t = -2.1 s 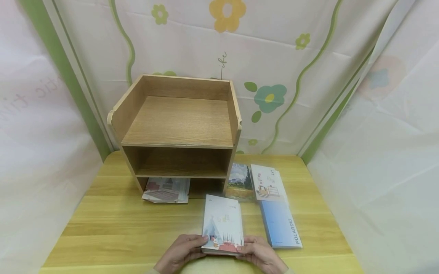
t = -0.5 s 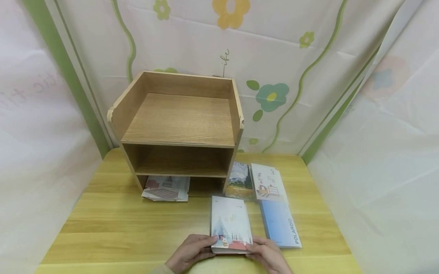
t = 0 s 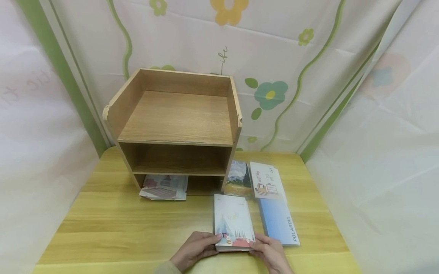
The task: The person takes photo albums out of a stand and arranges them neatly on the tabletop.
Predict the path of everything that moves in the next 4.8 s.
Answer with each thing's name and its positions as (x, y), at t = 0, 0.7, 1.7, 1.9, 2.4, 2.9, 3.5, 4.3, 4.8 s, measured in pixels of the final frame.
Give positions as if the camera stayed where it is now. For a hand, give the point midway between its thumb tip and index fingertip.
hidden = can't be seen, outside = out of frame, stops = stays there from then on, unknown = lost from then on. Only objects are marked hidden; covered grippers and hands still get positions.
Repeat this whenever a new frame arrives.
left hand: (221, 241) (222, 241) (209, 228) (204, 227) (197, 223) (193, 220) (183, 215) (176, 214) (173, 213)
right hand: (253, 243) (251, 240) (255, 229) (257, 228) (253, 225) (250, 223) (230, 224) (212, 212) (203, 209)

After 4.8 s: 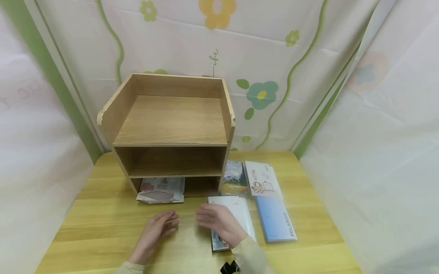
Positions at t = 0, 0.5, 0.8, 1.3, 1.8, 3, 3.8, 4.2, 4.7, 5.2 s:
left hand: (171, 214) (163, 212) (157, 208) (144, 204) (140, 200) stops
right hand: (201, 208) (198, 201) (196, 199) (196, 197) (190, 196) (187, 194) (178, 198) (176, 200) (173, 200) (172, 199)

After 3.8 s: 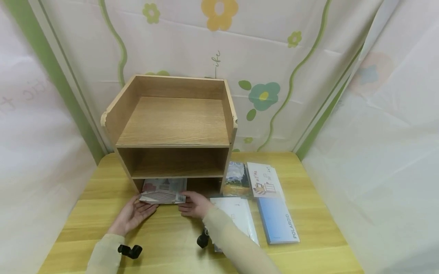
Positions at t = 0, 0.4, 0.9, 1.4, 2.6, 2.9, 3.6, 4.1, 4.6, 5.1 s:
left hand: (141, 197) (142, 196) (142, 197) (143, 197) (144, 196) (144, 196) (145, 197) (144, 200) (145, 204) (144, 207)
right hand: (180, 199) (178, 201) (175, 200) (174, 200) (175, 203) (175, 203) (176, 204) (176, 208) (178, 210) (177, 212)

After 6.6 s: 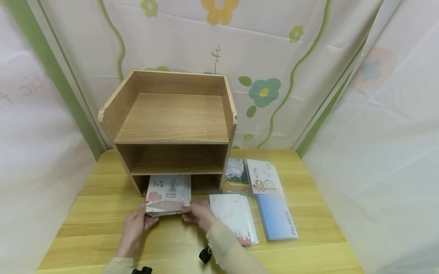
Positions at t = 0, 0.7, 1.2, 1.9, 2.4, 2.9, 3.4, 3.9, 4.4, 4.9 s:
stack of white photo albums with pink armchair picture: (169, 193) (171, 194) (172, 195) (173, 198) (173, 200) (174, 203) (174, 205) (176, 206) (176, 211) (174, 215)
left hand: (144, 208) (146, 212) (147, 212) (148, 217) (148, 220) (149, 225) (149, 227) (151, 227) (150, 231) (149, 236)
right hand: (180, 212) (181, 215) (183, 217) (183, 221) (184, 225) (185, 231) (186, 232) (188, 237) (188, 242) (189, 240)

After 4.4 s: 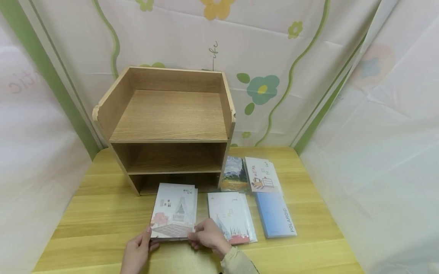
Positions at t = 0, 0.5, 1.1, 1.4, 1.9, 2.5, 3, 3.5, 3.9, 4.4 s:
left hand: (149, 231) (147, 237) (148, 237) (147, 239) (147, 240) (147, 237) unknown

